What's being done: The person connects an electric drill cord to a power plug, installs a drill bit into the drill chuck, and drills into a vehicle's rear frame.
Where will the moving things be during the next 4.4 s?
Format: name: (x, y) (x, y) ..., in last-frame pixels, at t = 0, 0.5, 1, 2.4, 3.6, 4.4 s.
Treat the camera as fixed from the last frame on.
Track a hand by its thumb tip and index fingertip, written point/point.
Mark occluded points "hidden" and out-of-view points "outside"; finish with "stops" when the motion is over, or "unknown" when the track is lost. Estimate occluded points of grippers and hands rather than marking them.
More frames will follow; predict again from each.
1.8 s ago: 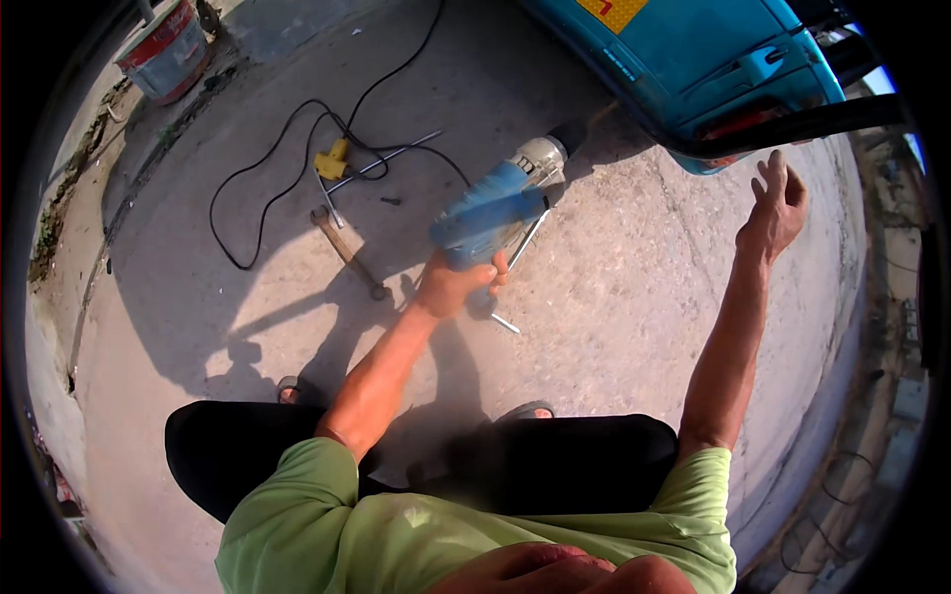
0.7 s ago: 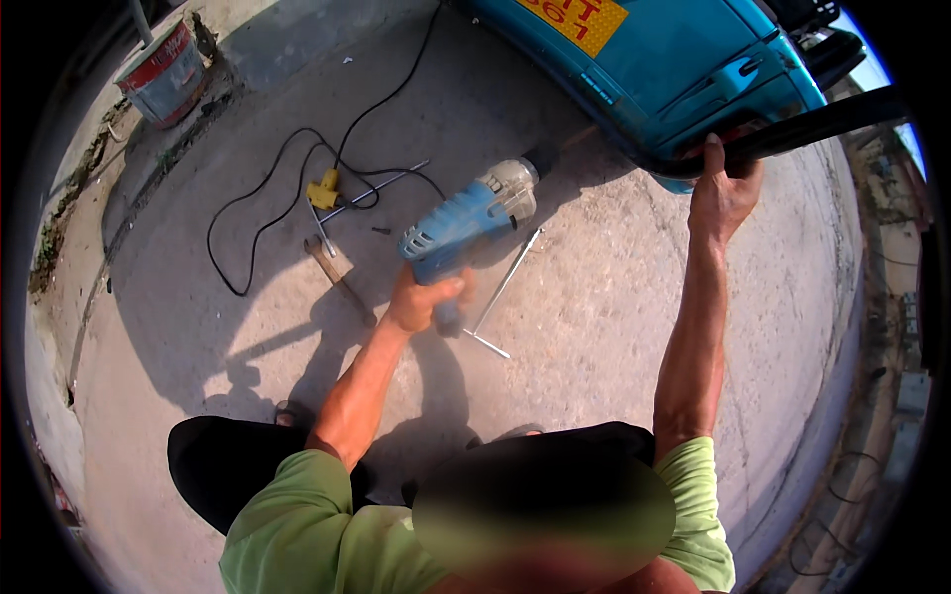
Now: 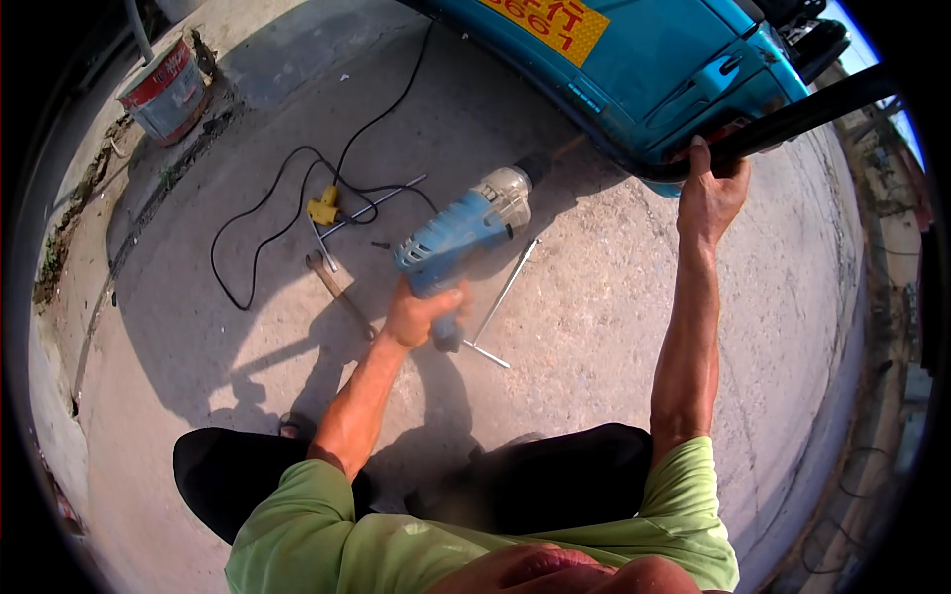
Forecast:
blue corded electric drill: (465, 230) (466, 227) (463, 227) (469, 228) (465, 232) (468, 254)
left hand: (457, 294)/(463, 282) (457, 290)/(463, 279) (452, 287)/(463, 277) (456, 284)/(471, 286) (453, 299)/(472, 275) (472, 322)/(481, 276)

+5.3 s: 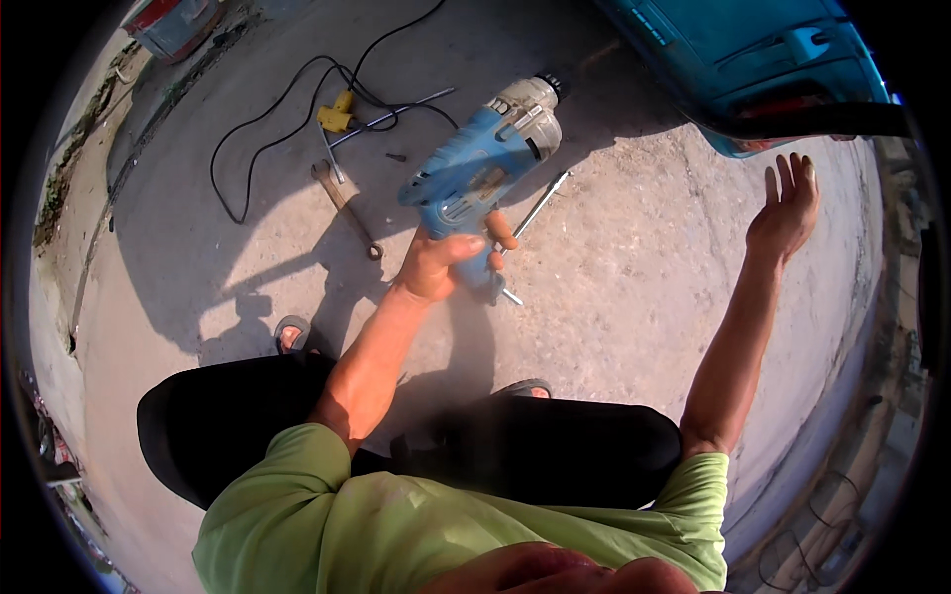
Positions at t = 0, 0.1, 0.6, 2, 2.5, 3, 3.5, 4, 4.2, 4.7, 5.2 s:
blue corded electric drill: (484, 160) (492, 163) (508, 168) (530, 245) (534, 258) (524, 273) (511, 248) (504, 295) (496, 289) (510, 269) (506, 277)
left hand: (478, 240)/(493, 194) (483, 242)/(501, 197) (491, 249)/(513, 203) (547, 215)/(513, 188) (540, 225)/(514, 194) (516, 239)/(507, 221) (544, 229)/(509, 203) (523, 262)/(483, 237) (542, 235)/(520, 226) (542, 187)/(532, 211) (552, 187)/(550, 219)
right hand: (804, 167)/(803, 155) (830, 181)/(822, 160) unknown

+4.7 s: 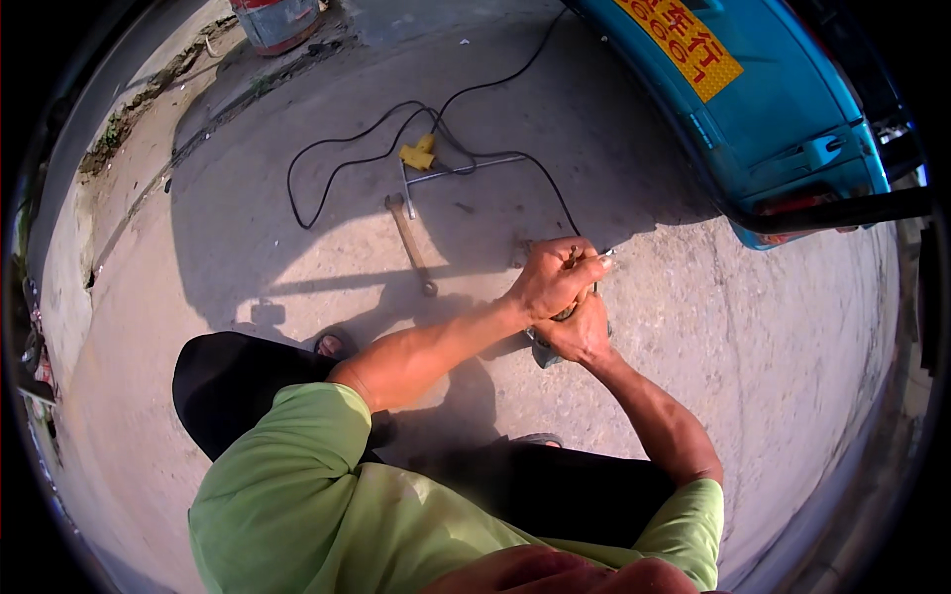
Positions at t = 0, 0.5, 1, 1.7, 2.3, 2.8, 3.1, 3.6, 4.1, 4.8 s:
blue corded electric drill: (560, 324) (558, 329) (576, 306) (576, 333) (576, 294) (610, 268) (606, 260) (580, 240) stops
left hand: (602, 259)/(590, 277) (611, 260)/(604, 286) (627, 283)/(611, 288) (636, 279)/(631, 275) (573, 250)/(585, 234) (527, 331)/(561, 266) (560, 324)/(567, 263) (547, 305)/(572, 269) (542, 296)/(565, 260) (546, 303)/(570, 264)
right hand: (529, 312)/(552, 295) (542, 324)/(548, 308) (540, 290)/(554, 265) (561, 329)/(570, 304) (625, 257)/(616, 243) (692, 202)/(676, 206) (681, 177)/(660, 190) (704, 220)/(690, 218) (889, 210)/(893, 171) (885, 182)/(879, 148)

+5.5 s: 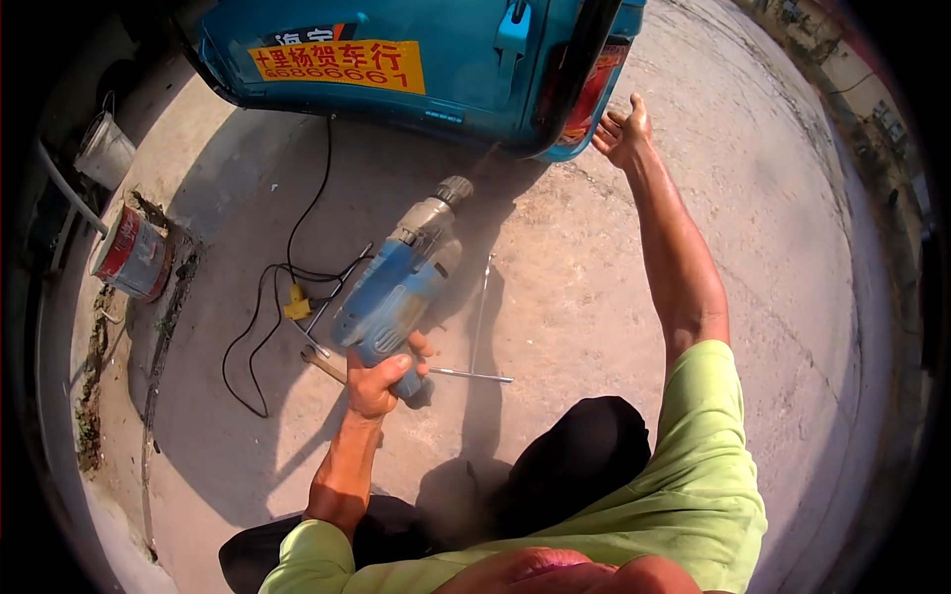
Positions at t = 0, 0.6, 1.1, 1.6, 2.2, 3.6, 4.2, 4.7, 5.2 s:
blue corded electric drill: (397, 282) (380, 290) (400, 307) (407, 297) (375, 292) (393, 284) (397, 292) stops
left hand: (401, 359)/(405, 318) (394, 371)/(397, 336) (411, 378)/(404, 334) (418, 367)/(413, 327) (396, 360)/(389, 320) (408, 350)/(402, 311) (415, 348)/(412, 313) (425, 348)/(428, 308) (418, 348)/(422, 305)
right hand: (628, 95)/(607, 115) (594, 115)/(563, 94) (592, 115)/(565, 112) outside outside outside outside outside outside

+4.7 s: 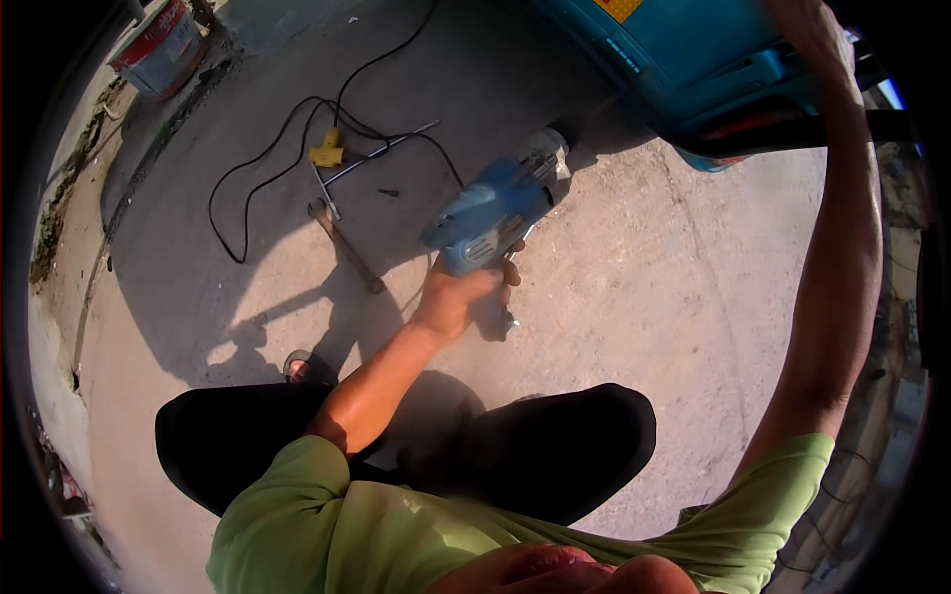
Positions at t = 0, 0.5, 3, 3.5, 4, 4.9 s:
blue corded electric drill: (495, 203) (496, 204) (527, 212) (534, 215) (472, 202) (517, 301)
left hand: (493, 277)/(507, 232) (497, 278)/(511, 229) (513, 293)/(505, 249) (476, 256)/(481, 194) (471, 274)/(475, 242) (523, 276)/(507, 256)

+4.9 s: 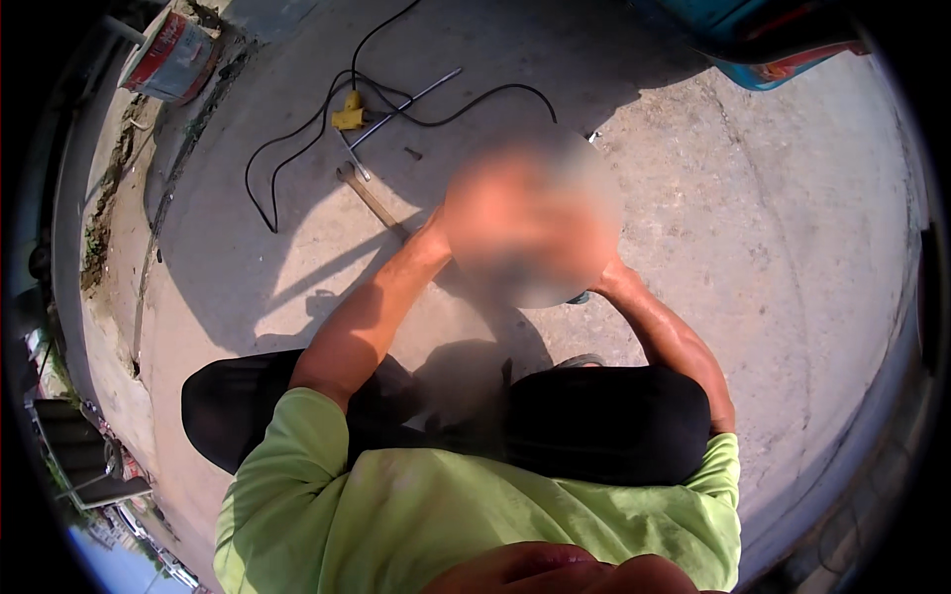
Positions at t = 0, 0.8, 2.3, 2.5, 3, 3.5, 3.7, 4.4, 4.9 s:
blue corded electric drill: (547, 245) (535, 243) (561, 254) (558, 287) (570, 243) (554, 275) (547, 290) (529, 198) (507, 163)
left hand: (550, 216)/(532, 195) (575, 214)/(526, 195) (554, 231)/(522, 210) (555, 257)/(527, 227) (588, 233)/(542, 206) (550, 259)/(511, 237) (553, 267)/(507, 247) (440, 310)/(503, 151) (517, 255)/(519, 207)
right hand: (530, 235)/(552, 220) (511, 219)/(529, 206) (519, 254)/(533, 244) (521, 296)/(533, 282) (532, 228)/(545, 221) (513, 277)/(531, 255) (515, 295)/(525, 275) (598, 69)/(577, 87) (536, 38)/(532, 62)

